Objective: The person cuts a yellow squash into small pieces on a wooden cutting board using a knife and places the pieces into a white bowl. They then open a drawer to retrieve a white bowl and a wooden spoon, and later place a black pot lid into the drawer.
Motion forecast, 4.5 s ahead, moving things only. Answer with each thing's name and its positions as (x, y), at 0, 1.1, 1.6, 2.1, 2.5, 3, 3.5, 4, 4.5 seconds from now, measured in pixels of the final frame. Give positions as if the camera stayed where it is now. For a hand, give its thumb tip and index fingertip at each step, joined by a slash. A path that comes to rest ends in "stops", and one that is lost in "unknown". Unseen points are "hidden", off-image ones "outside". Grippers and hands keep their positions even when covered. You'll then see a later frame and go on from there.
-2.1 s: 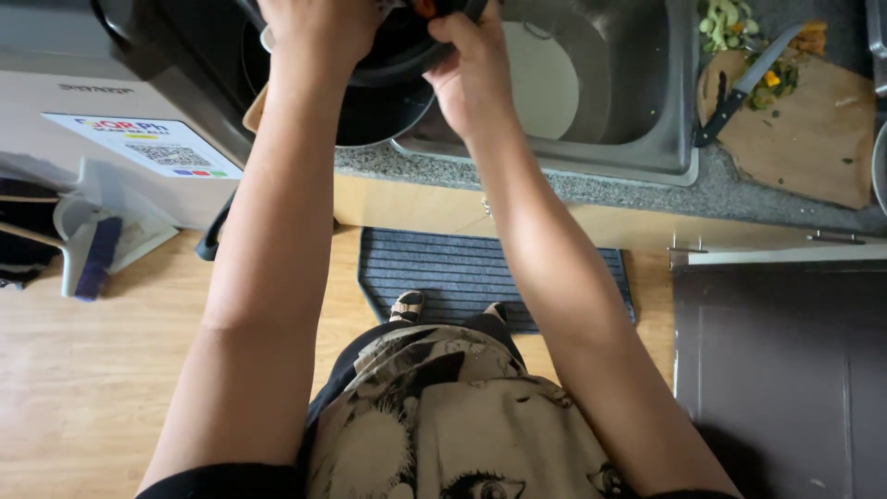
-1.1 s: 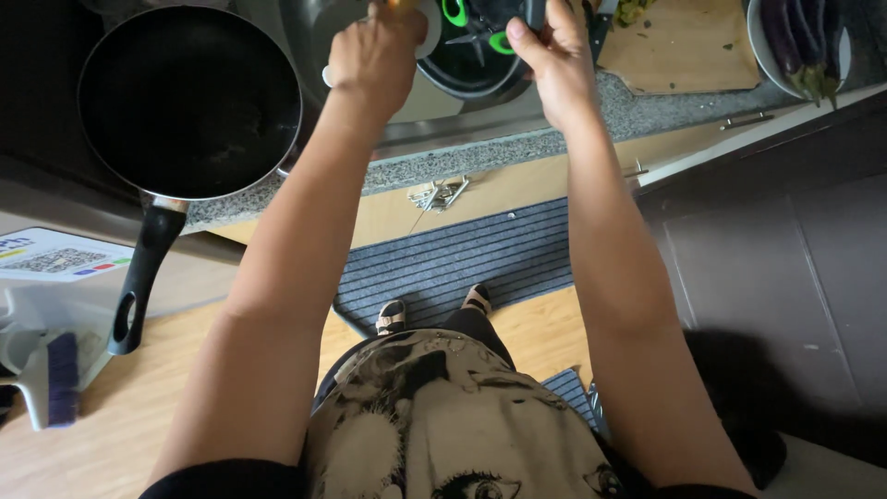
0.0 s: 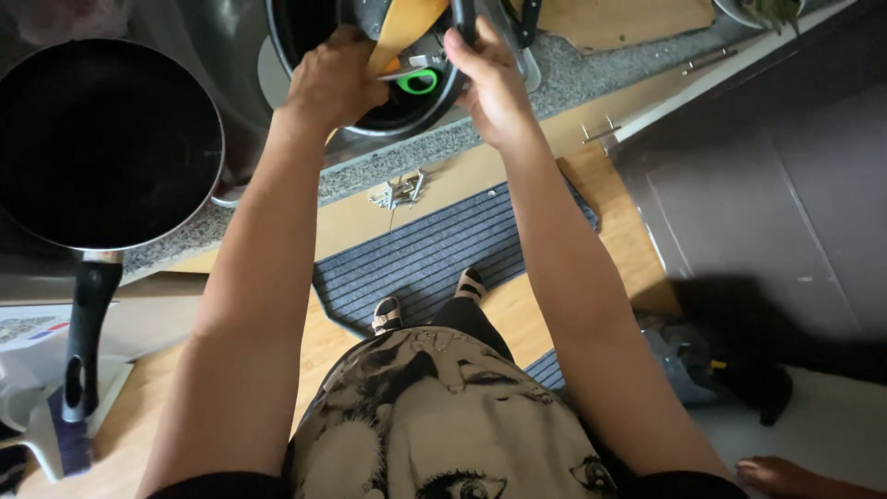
black inner cooking pot: (381, 62) (383, 1) (703, 29) (749, 176) (751, 193) (765, 195) (779, 162) (741, 155) (777, 127)
bunch of utensils (wooden spatula, green scissors, peeler): (406, 49) (270, 46) (430, 68) (636, 151) (653, 113) (632, 108) (642, 167) (595, 236) (652, 226)
wood-front dish rack drawer: (665, 85) (665, 85) (665, 85) (665, 85) (665, 85) (624, 101) (610, 143) (585, 179) (591, 184)
left hand: (371, 90)/(372, 56) (247, 77)/(241, 73) (466, 124)/(449, 131) (622, 191)/(611, 178) (615, 129)/(615, 125) (603, 113)/(596, 112) (620, 179)/(611, 169) (638, 233)/(629, 220) (629, 256)/(615, 244)
right hand: (453, 41)/(445, 27) outside (837, 36)/(799, 2) (843, 201)/(812, 195) (842, 216)/(812, 206) (853, 223)/(826, 211) outside/(862, 188) (864, 183)/(830, 175) outside/(857, 142)

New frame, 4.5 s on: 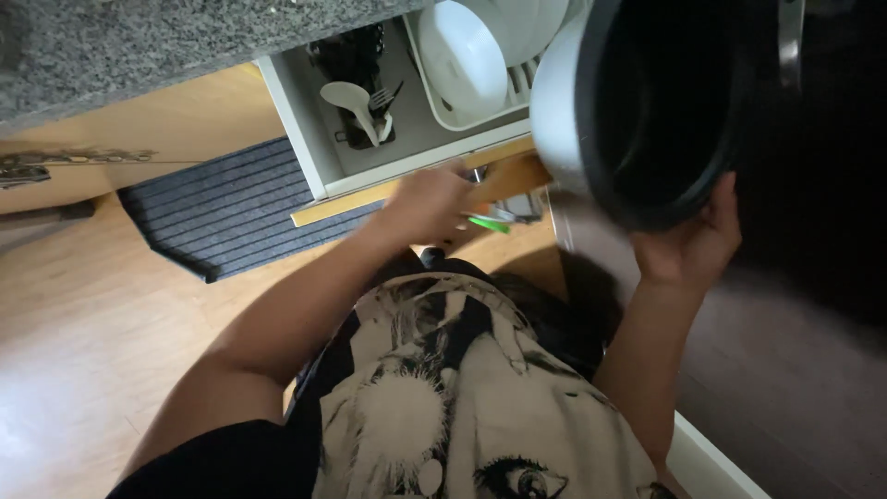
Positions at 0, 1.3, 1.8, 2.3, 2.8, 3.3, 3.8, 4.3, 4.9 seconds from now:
black inner cooking pot: (640, 104) (652, 98) (621, 100) (586, 94) (581, 96) (595, 101) (596, 101) (592, 105) (619, 99)
bunch of utensils (wooden spatula, green scissors, peeler): (499, 194) outside outside outside (375, 18) (386, 37) outside stops
wood-front dish rack drawer: (416, 118) (441, 76) (441, 76) (441, 76) (441, 76) (441, 76) (441, 76) (441, 76) (441, 67)
left hand: (467, 223)/(455, 206) (461, 90)/(450, 67) (450, 90)/(445, 65) (392, 85)/(383, 63) (403, 90)/(382, 62) (379, 118)/(382, 84) (400, 75)/(392, 41) (400, 81)/(395, 45) (457, 148)/(449, 156)
right hand: (727, 178)/(705, 144) (716, 180)/(701, 150) (681, 180)/(664, 152) (653, 165)/(634, 144) (650, 171)/(631, 147) (660, 179)/(643, 157) (662, 177)/(645, 154) (665, 175)/(649, 165) (685, 177)/(669, 162)

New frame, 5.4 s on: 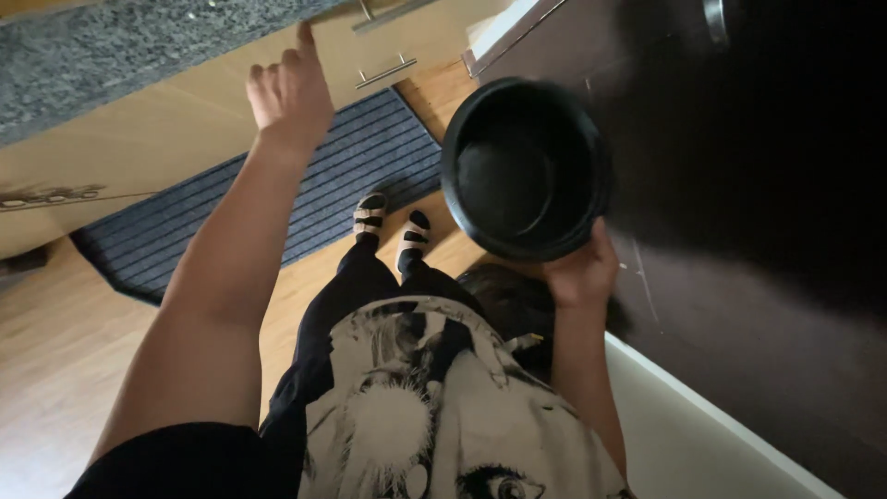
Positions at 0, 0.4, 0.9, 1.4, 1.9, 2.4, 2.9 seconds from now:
black inner cooking pot: (527, 169) (494, 193) (492, 181) (487, 179) (469, 160) (400, 155) (388, 138)
wood-front dish rack drawer: (353, 39) (369, 36) (413, 81) stops
wood-front cookware drawer with white interior: (377, 72) (377, 72) (377, 72) (397, 96) (385, 145) (388, 149) (404, 146)
left hand: (304, 86)/(296, 21) (334, 72)/(322, 57) (390, 163)/(392, 147) (395, 146)/(390, 118) (414, 203)/(408, 192) (422, 224)/(416, 211) (394, 182)/(380, 167)
right hand: (598, 222)/(580, 201) (569, 230)/(554, 217) (558, 202)/(539, 194) (547, 201)/(533, 193) (527, 178)/(514, 175) (434, 145)/(438, 154) (405, 150)/(410, 155)

